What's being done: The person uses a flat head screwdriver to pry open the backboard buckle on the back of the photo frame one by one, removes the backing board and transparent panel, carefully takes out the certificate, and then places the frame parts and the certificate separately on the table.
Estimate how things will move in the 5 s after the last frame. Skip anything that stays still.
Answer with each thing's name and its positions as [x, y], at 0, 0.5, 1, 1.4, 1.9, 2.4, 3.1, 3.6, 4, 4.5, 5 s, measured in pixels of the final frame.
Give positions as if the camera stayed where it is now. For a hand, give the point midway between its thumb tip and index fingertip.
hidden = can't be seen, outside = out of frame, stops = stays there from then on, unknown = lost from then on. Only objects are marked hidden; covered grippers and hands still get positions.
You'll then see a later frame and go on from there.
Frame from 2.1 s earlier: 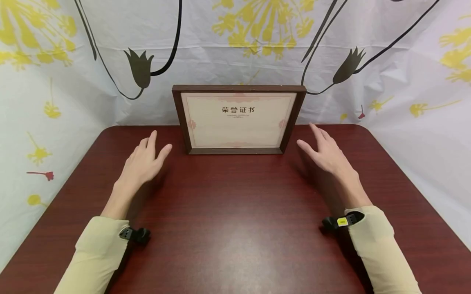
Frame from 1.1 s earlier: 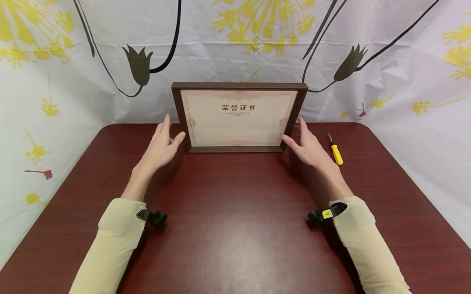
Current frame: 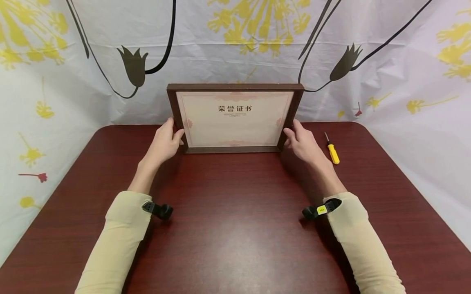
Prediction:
brown wooden photo frame: [234, 118] [235, 124] [236, 130] [236, 132] [237, 137] [238, 141] [239, 151] [240, 154] [240, 158] [243, 161] [243, 163]
left hand: [186, 128] [184, 126] [190, 138] [191, 142] [187, 150] [188, 151] [188, 157] [182, 154] [183, 158] [192, 153] [193, 157]
right hand: [290, 129] [290, 130] [295, 140] [298, 141] [298, 139] [303, 136] [296, 137] [296, 137] unknown

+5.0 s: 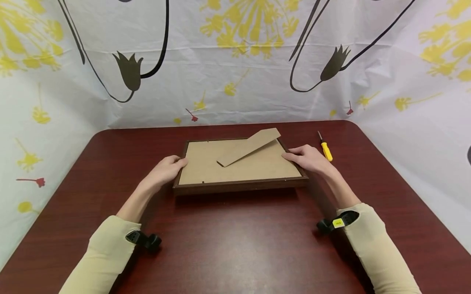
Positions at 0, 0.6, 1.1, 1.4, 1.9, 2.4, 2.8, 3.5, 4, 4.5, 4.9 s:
right hand: [289, 152] [288, 152] [287, 153] [288, 153] [288, 150] [288, 151] [291, 157] [293, 156] [296, 163] stops

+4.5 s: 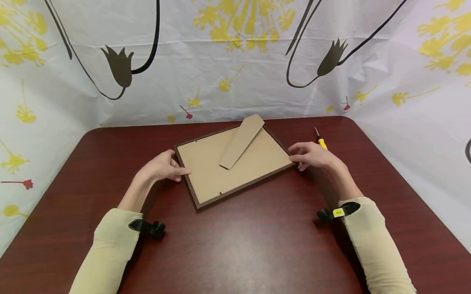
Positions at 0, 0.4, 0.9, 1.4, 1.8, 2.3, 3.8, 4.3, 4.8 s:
left hand: [185, 160] [181, 152] [181, 155] [180, 157] [181, 158] [184, 167] [193, 170] [197, 171] [200, 174]
right hand: [294, 156] [296, 158] [295, 154] [291, 155] [287, 158] [286, 157] [278, 165] stops

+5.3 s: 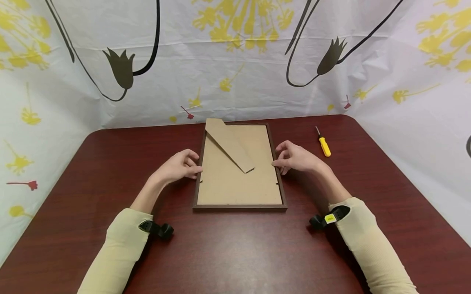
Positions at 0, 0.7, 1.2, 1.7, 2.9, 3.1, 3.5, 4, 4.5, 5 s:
yellow-handled flat head screwdriver: [323, 142] [323, 142] [323, 142] [323, 142] [320, 142] [321, 140] [318, 130] [303, 126] [283, 136] [263, 148]
right hand: [279, 157] [278, 155] [291, 147] [317, 137] [330, 149] [330, 146] [328, 134] [316, 130] [294, 138] [273, 150]

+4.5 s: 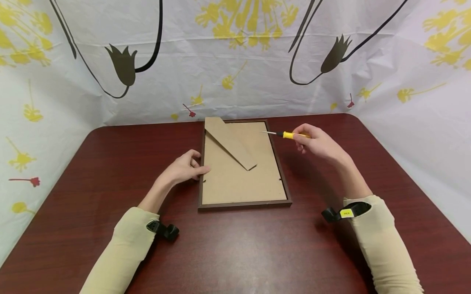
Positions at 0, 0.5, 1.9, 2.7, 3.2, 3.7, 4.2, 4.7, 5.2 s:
yellow-handled flat head screwdriver: [286, 135] [265, 147] [229, 169] [221, 167] [213, 164] [210, 164] [220, 166] [214, 165] [208, 164]
right hand: [297, 137] [275, 149] [240, 166] [229, 163] [217, 160] [213, 158] [228, 162] [220, 161] [210, 160]

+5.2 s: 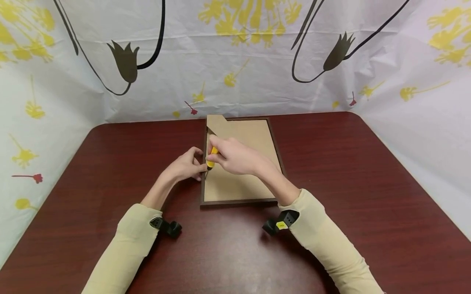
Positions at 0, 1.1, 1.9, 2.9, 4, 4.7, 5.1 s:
yellow-handled flat head screwdriver: [211, 162] [207, 159] [203, 160] [229, 167] [274, 148] [276, 148] [279, 149]
right hand: [213, 158] [208, 154] [203, 158] [240, 170] [281, 160] [285, 160] [288, 162]

